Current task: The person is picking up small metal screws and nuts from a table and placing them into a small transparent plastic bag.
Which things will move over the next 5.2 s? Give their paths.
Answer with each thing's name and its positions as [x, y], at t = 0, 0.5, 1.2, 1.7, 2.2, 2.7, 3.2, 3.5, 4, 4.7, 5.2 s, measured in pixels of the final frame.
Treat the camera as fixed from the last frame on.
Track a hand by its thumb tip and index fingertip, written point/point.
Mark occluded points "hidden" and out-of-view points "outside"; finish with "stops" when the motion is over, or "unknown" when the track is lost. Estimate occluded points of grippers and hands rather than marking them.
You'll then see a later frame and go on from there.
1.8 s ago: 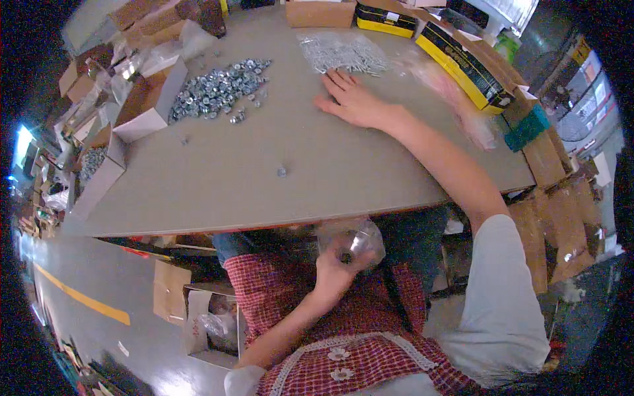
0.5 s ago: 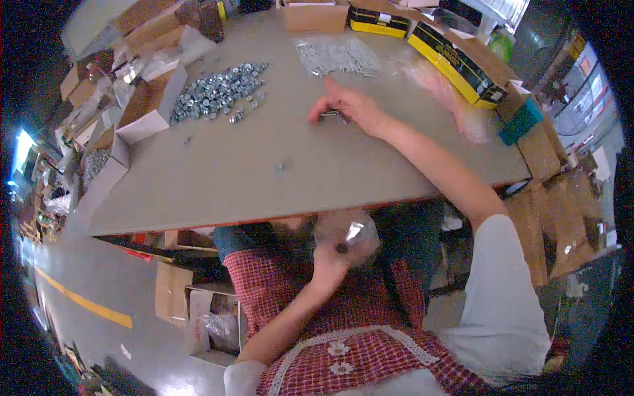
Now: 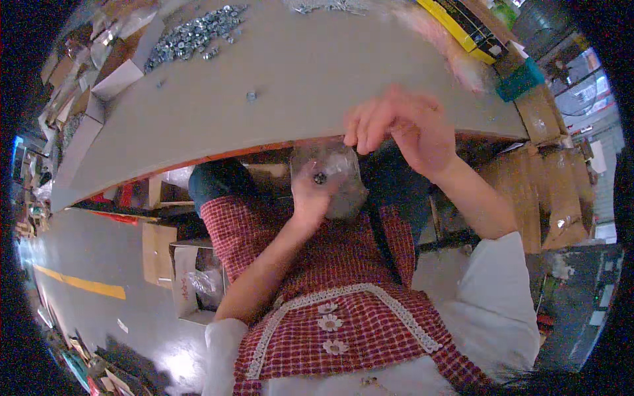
clear plastic bottle-top funnel: [324, 171] [323, 174] hidden hidden hidden [342, 202] stops
small clear zip bag: hidden hidden [309, 209] [340, 205] [394, 207] hidden hidden hidden hidden hidden hidden
small clear zip bag: hidden hidden hidden hidden hidden hidden [434, 88] [395, 94] [373, 114] [349, 156] [351, 162]
left hand: [342, 176]/[329, 162] [338, 190]/[332, 173] [317, 218]/[314, 195] [318, 214]/[319, 210] [378, 190]/[380, 188] [292, 113]/[295, 102] [308, 117]/[311, 110] [365, 134]/[376, 94] [357, 135]/[363, 124] [327, 138]/[325, 128] [350, 174]/[343, 173]
right hand: [394, 92]/[376, 148] [342, 171]/[341, 169] [336, 213]/[336, 200] [356, 216]/[355, 197] [407, 222]/[414, 211] [530, 153]/[528, 148] [418, 122]/[423, 97] [394, 151]/[400, 111] [407, 109]/[406, 89] [369, 177]/[370, 169] [357, 195]/[368, 180]

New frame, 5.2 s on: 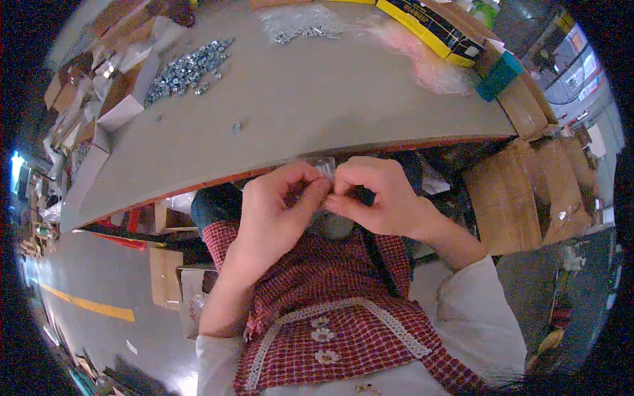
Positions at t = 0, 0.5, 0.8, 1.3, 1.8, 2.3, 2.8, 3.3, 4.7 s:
clear plastic bottle-top funnel: [332, 224] [332, 224] [332, 224] [332, 224] [332, 224] [332, 224] [332, 224] [332, 224] [319, 192]
small clear zip bag: [323, 178] [324, 179] [322, 187] [322, 188] [323, 188] [316, 204] [285, 180] [214, 212] [324, 227]
bunch of metal nuts: hidden hidden hidden hidden hidden hidden hidden [200, 74] [271, 108]
left hand: [323, 188]/[317, 188] [323, 179]/[318, 182] [319, 183]/[318, 181] [315, 187]/[310, 183] [317, 200]/[310, 197] [294, 191]/[300, 195] [240, 168]/[245, 167] [230, 196]/[215, 199] [338, 214]/[328, 199]
right hand: [331, 207]/[340, 193] [333, 199]/[330, 176] [336, 190]/[329, 175] [334, 197]/[329, 175] [334, 207]/[337, 192] [334, 228]/[325, 217] [338, 211]/[315, 191] [221, 126]/[214, 117] [268, 124]/[253, 115]

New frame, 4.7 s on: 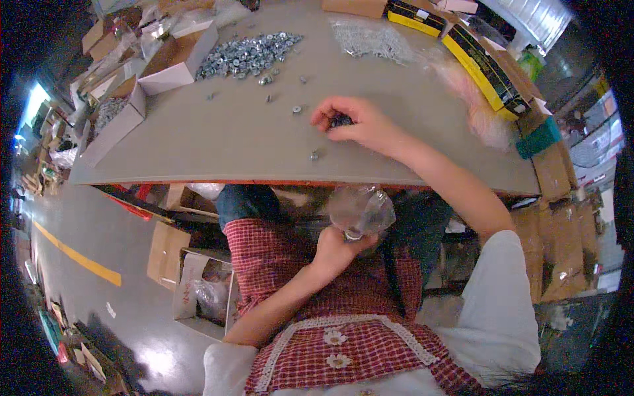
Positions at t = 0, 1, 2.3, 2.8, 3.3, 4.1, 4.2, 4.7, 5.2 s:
bunch of small screws: [369, 55] [369, 54] [371, 87] [362, 90] [368, 94] [375, 106] [373, 105] [379, 104] [383, 115]
left hand: [374, 238]/[366, 222] [375, 225]/[359, 204] [373, 229]/[358, 218] [371, 228]/[357, 214] [369, 229]/[355, 214] [371, 229]/[357, 215] stops
right hand: [333, 137]/[319, 123] [345, 79]/[349, 65] [374, 106]/[378, 79] [370, 119]/[368, 85] [386, 103]/[373, 84] [376, 109]/[373, 101] [375, 109]/[374, 103] [395, 106]/[387, 95] [399, 118]/[389, 108]

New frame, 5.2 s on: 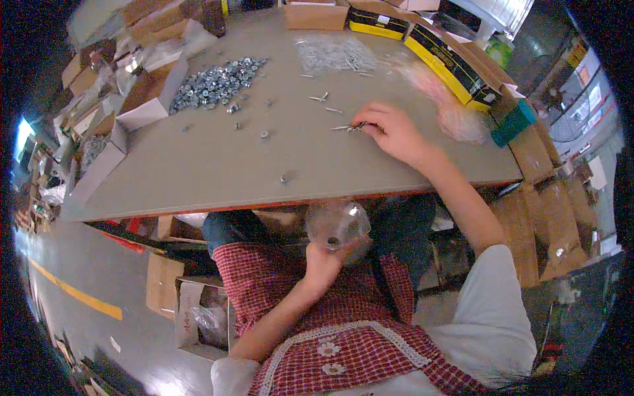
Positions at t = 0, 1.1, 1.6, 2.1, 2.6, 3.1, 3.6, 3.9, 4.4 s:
clear plastic bottle-top funnel: [338, 229] [334, 225] [336, 226] hidden hidden hidden [375, 260] stops
small clear zip bag: hidden hidden hidden [306, 261] [350, 235] [388, 221] hidden hidden hidden
bunch of metal nuts: hidden hidden hidden hidden [359, 238] [391, 228] hidden hidden hidden
bunch of small screws: [352, 128] hidden hidden hidden [349, 246] [382, 229] hidden hidden hidden
left hand: [355, 241]/[341, 224] [348, 230]/[332, 217] [344, 254]/[337, 243] [320, 276]/[316, 247] [331, 203]/[331, 203] [387, 191]/[385, 194] [361, 172]/[363, 159] [353, 175]/[356, 163] [357, 168]/[357, 154]
right hand: [367, 129]/[356, 121] [279, 181]/[271, 165] [337, 207]/[326, 202] [328, 263]/[322, 253] [366, 212]/[364, 203] [411, 212]/[408, 217] [520, 194]/[520, 185] [461, 146]/[465, 137] [472, 139]/[476, 136]

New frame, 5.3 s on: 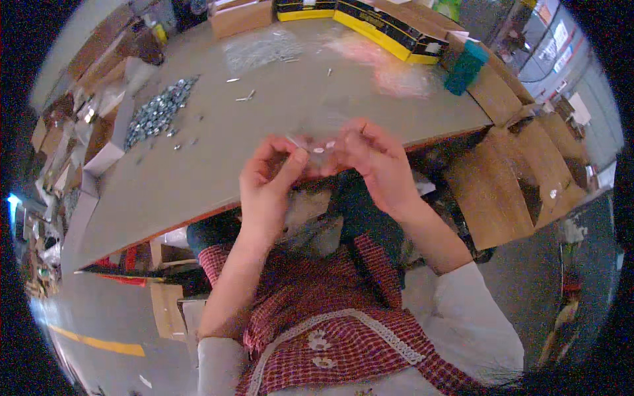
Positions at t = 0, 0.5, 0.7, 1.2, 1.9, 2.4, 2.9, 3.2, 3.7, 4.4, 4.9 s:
small clear zip bag: [317, 153] [293, 212] [279, 218] [287, 209] [302, 209] [295, 205] [291, 205] [290, 207] [290, 205] [278, 209] [282, 213]
left hand: [302, 155]/[294, 148] [283, 203]/[274, 190] [281, 207]/[271, 192] [291, 219]/[282, 215] [298, 221]/[301, 219] [298, 224]/[292, 218] [288, 221]/[285, 214] [289, 224]/[288, 216] [293, 223]/[287, 218] [277, 211]/[272, 214] [279, 214]/[278, 210]
right hand: [357, 133]/[341, 138] [307, 201]/[305, 190] [305, 220]/[304, 213] [297, 233]/[308, 220] [306, 236]/[325, 224] [312, 230]/[312, 220] [307, 230]/[309, 219] [307, 231]/[312, 220] [306, 232]/[308, 220] [292, 232]/[288, 206] [296, 213]/[292, 205]

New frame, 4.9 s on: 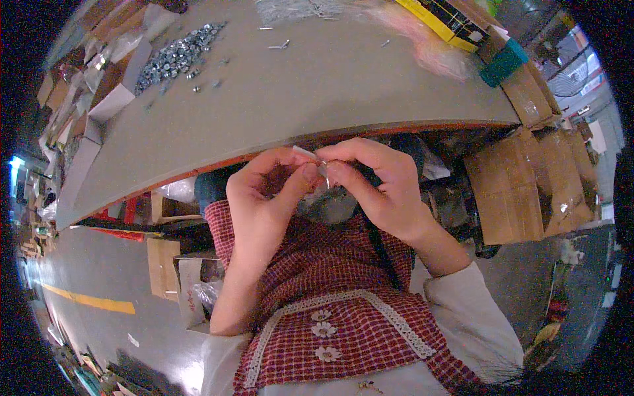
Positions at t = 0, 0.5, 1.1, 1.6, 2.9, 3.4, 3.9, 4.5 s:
clear plastic bottle-top funnel: [329, 205] [329, 205] [329, 205] [329, 205] [329, 205] [329, 205] [329, 205] [293, 172]
small clear zip bag: [315, 166] [312, 167] [318, 166] [319, 167] [272, 176] [232, 189] [303, 205] [326, 206]
few metal nuts: [215, 83] [215, 83] [215, 83] [215, 83] [215, 83] [215, 83] [215, 83] [287, 128]
left hand: [311, 168]/[310, 164] [307, 163]/[306, 164] [312, 167]/[306, 166] [313, 184]/[305, 179] [266, 167]/[256, 138] [241, 188]/[227, 177] [312, 207]/[305, 199] [348, 197]/[336, 187]
right hand: [332, 169]/[328, 159] [325, 185]/[322, 159] [333, 183]/[328, 157] [340, 186]/[340, 169] [304, 210]/[284, 181] [249, 196]/[242, 193] [223, 68]/[209, 66] [290, 140]/[275, 133]

